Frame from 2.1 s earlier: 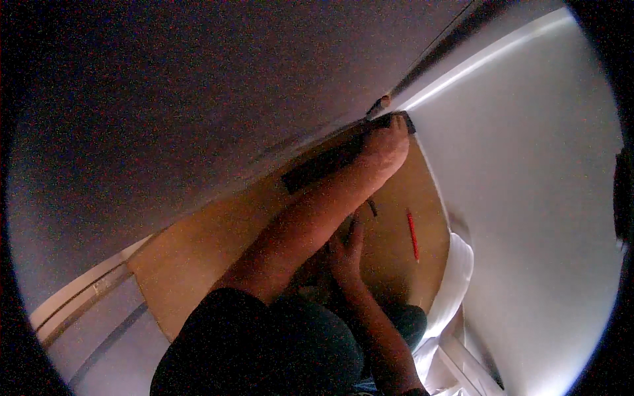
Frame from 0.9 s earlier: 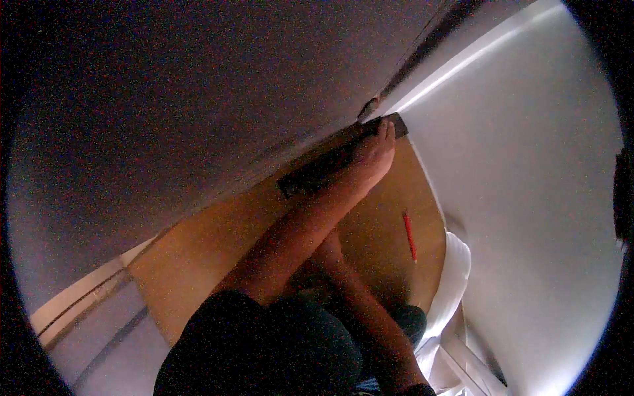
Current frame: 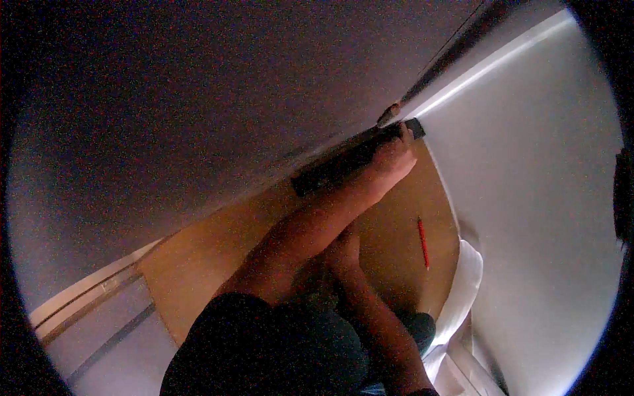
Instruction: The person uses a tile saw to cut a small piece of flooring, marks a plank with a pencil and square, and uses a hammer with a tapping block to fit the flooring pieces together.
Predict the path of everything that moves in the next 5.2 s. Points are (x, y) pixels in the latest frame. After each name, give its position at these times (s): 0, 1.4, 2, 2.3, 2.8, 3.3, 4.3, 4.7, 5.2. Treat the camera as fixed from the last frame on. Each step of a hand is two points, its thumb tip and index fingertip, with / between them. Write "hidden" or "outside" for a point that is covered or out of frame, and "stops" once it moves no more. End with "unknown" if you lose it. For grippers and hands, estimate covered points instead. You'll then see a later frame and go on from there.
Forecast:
dark flat metal pull bar: (357, 158) (339, 147) (301, 122) (307, 128) (305, 130) (309, 125) (312, 138) (333, 153) (357, 203)
claw hammer with wooden handle: hidden (294, 247) (264, 241) (271, 244) (268, 240) (279, 233) (313, 261) (374, 275) (369, 276)
left hand: (405, 153)/(405, 132) (385, 149)/(390, 130) (364, 117)/(365, 95) (368, 120)/(366, 99) (367, 122)/(364, 99) (369, 120)/(372, 98) (370, 141)/(371, 120) (332, 189)/(329, 158) (354, 220)/(351, 186)
right hand: (322, 223)/(333, 208) (277, 249)/(282, 232) (251, 260)/(264, 227) (258, 267)/(268, 234) (251, 260)/(268, 225) (260, 251)/(283, 217) (288, 275)/(293, 257) (356, 287)/(373, 264) (355, 285)/(379, 263)

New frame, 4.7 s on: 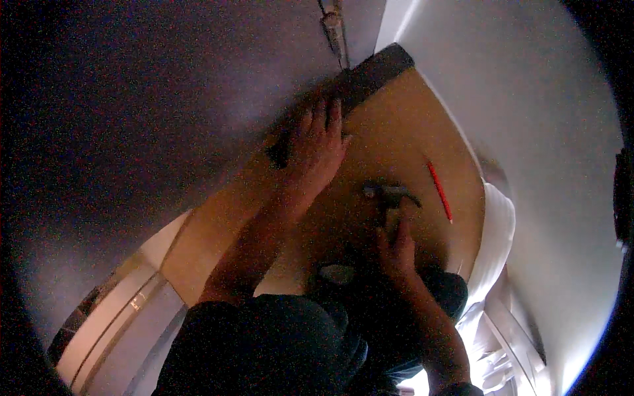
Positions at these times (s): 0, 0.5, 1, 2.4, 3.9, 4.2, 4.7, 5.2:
dark flat metal pull bar: (339, 97) (372, 144) (386, 168) (386, 168) (386, 168) (386, 168) (323, 153) (354, 133)
claw hammer with wooden handle: (392, 218) (390, 219) (386, 220) (405, 243) (397, 250) (397, 250) (345, 303) (367, 309)
red pencil: (441, 192) (441, 192) (441, 192) (441, 192) (441, 192) (440, 218) (353, 294) (371, 281)
blue utility knife: hidden hidden hidden hidden (394, 297) (394, 297) (325, 311) (352, 314)
left hand: (344, 133)/(336, 103) (371, 162)/(363, 127) (368, 100)/(364, 73) (366, 189)/(369, 161) (322, 161)/(332, 154) (311, 134)/(317, 129) (325, 159)/(323, 122) (350, 150)/(355, 114)
right hand: (380, 231)/(397, 206) (381, 228)/(404, 205) (383, 230)/(400, 210) (396, 242)/(419, 224) (433, 227)/(441, 215) (426, 218)/(432, 204) (338, 282)/(347, 275) (365, 272)/(371, 268)

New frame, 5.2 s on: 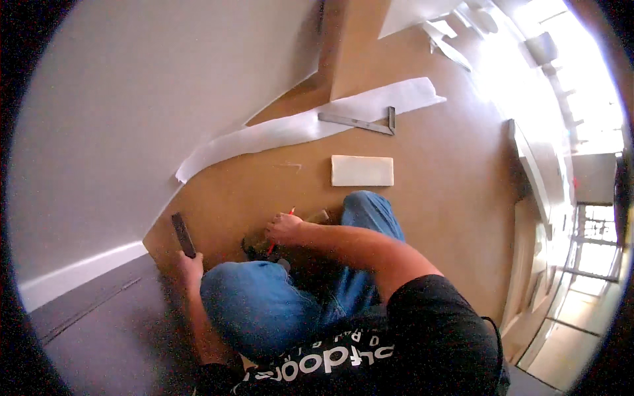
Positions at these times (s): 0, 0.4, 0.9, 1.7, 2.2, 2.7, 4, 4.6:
dark flat metal pull bar: (188, 249) (229, 244) (248, 275) (256, 257) (256, 257) (257, 270) (244, 169) (337, 141)
claw hammer with wooden handle: (277, 238) (341, 171) (382, 153) (388, 133) (389, 132) (385, 137) (376, 176) (425, 197)
red pencil: (280, 231) (350, 176) hidden hidden hidden (383, 131) (370, 175) (420, 203)
blue utility knife: (269, 252) (337, 169) hidden hidden hidden hidden (370, 168) (430, 190)
white tapping block: (363, 170) (363, 170) (363, 170) (363, 170) (363, 170) (363, 170) (377, 166) (429, 200)
left hand: (196, 251)/(180, 248) (238, 276)/(223, 271) (252, 280)/(236, 280) (253, 334)/(246, 339) (268, 337)/(260, 341) (259, 308)/(246, 310) (266, 173)/(254, 163) (359, 133)/(361, 129)
right hand: (274, 236)/(271, 232) (357, 182)/(359, 167) (382, 158)/(383, 150) (386, 138)/(381, 129) (393, 140)/(396, 126) (394, 150)/(397, 144) (374, 178)/(374, 171) (422, 207)/(423, 203)

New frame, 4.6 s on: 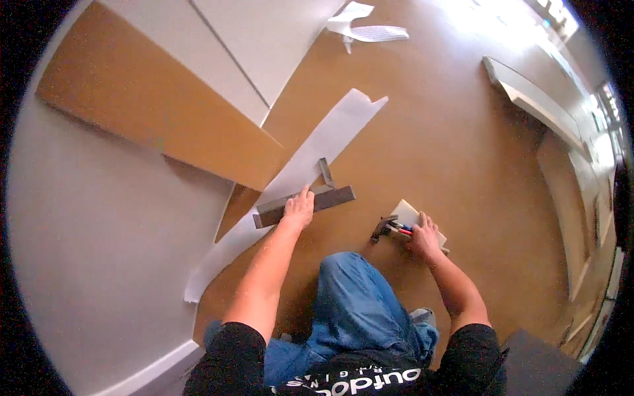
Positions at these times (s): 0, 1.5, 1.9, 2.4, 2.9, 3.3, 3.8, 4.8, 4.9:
dark flat metal pull bar: (305, 206) (221, 338) outside (353, 305) outside outside outside (402, 6) (403, 2)
claw hammer with wooden handle: (401, 233) (462, 289) (512, 344) (578, 267) (578, 159) (564, 67) (506, 1) (440, 32) (438, 31)
red pencil: (407, 234) (490, 296) (542, 352) hidden (602, 133) hidden outside (433, 3) (434, 3)
blue utility knife: (401, 227) (498, 292) hidden hidden hidden hidden outside outside outside
white tapping block: (418, 224) (481, 291) (527, 343) (589, 276) (588, 161) (571, 66) outside (439, 27) (440, 27)
metal try square: (309, 191) (217, 310) outside (368, 148) outside outside outside (397, 2) outside
left hand: (305, 204)/(307, 197) (230, 371)/(215, 348) outside (391, 323)/(370, 310) outside outside outside (406, 5)/(398, 2) (404, 0)/outside
right hand: (411, 235)/(413, 230) (482, 310)/(490, 299) (527, 364)/(528, 361) (600, 286)/(594, 295) (595, 143)/(595, 157) (568, 41)/(574, 53) outside (439, 8)/(437, 9) (441, 7)/(437, 8)

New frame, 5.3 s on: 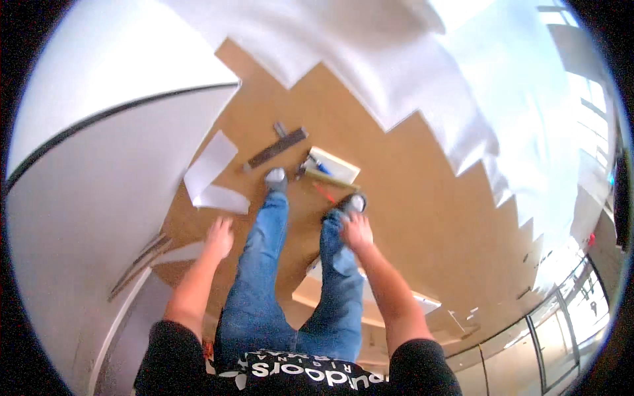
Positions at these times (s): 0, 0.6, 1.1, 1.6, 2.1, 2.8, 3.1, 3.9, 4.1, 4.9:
left hand: (230, 233)/(230, 221) (247, 300)/(251, 291) (274, 4)/(282, 3) (305, 36)/(300, 49) (410, 40)/(406, 43) outside/(311, 0) outside/(366, 0) unknown
right hand: (342, 230)/(342, 217) (464, 313)/(468, 304) (541, 294)/(535, 286) (591, 159)/(584, 160) unknown

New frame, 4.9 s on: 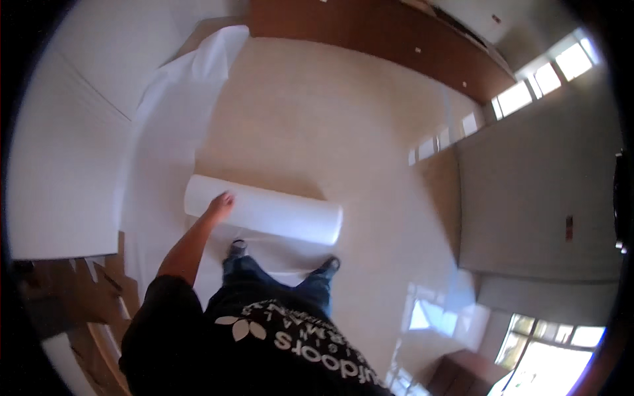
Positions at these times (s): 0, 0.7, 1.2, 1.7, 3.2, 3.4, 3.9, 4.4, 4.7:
left hand: (234, 199)/(231, 197) (261, 304)/(259, 302) (270, 243)/(269, 242) (304, 241)/(301, 241) (271, 124)/(270, 125) (266, 103)/(265, 102) (267, 102)/(264, 104) (254, 111)/(253, 112) (232, 74)/(232, 77)
right hand: (333, 334)/(334, 335) (394, 245)/(392, 248) (418, 251)/(416, 246) (417, 143)/(413, 144) (389, 110)/(388, 111) (387, 79)/(386, 79) (373, 86)/(373, 88) (356, 67)/(356, 69) (344, 63)/(346, 64)

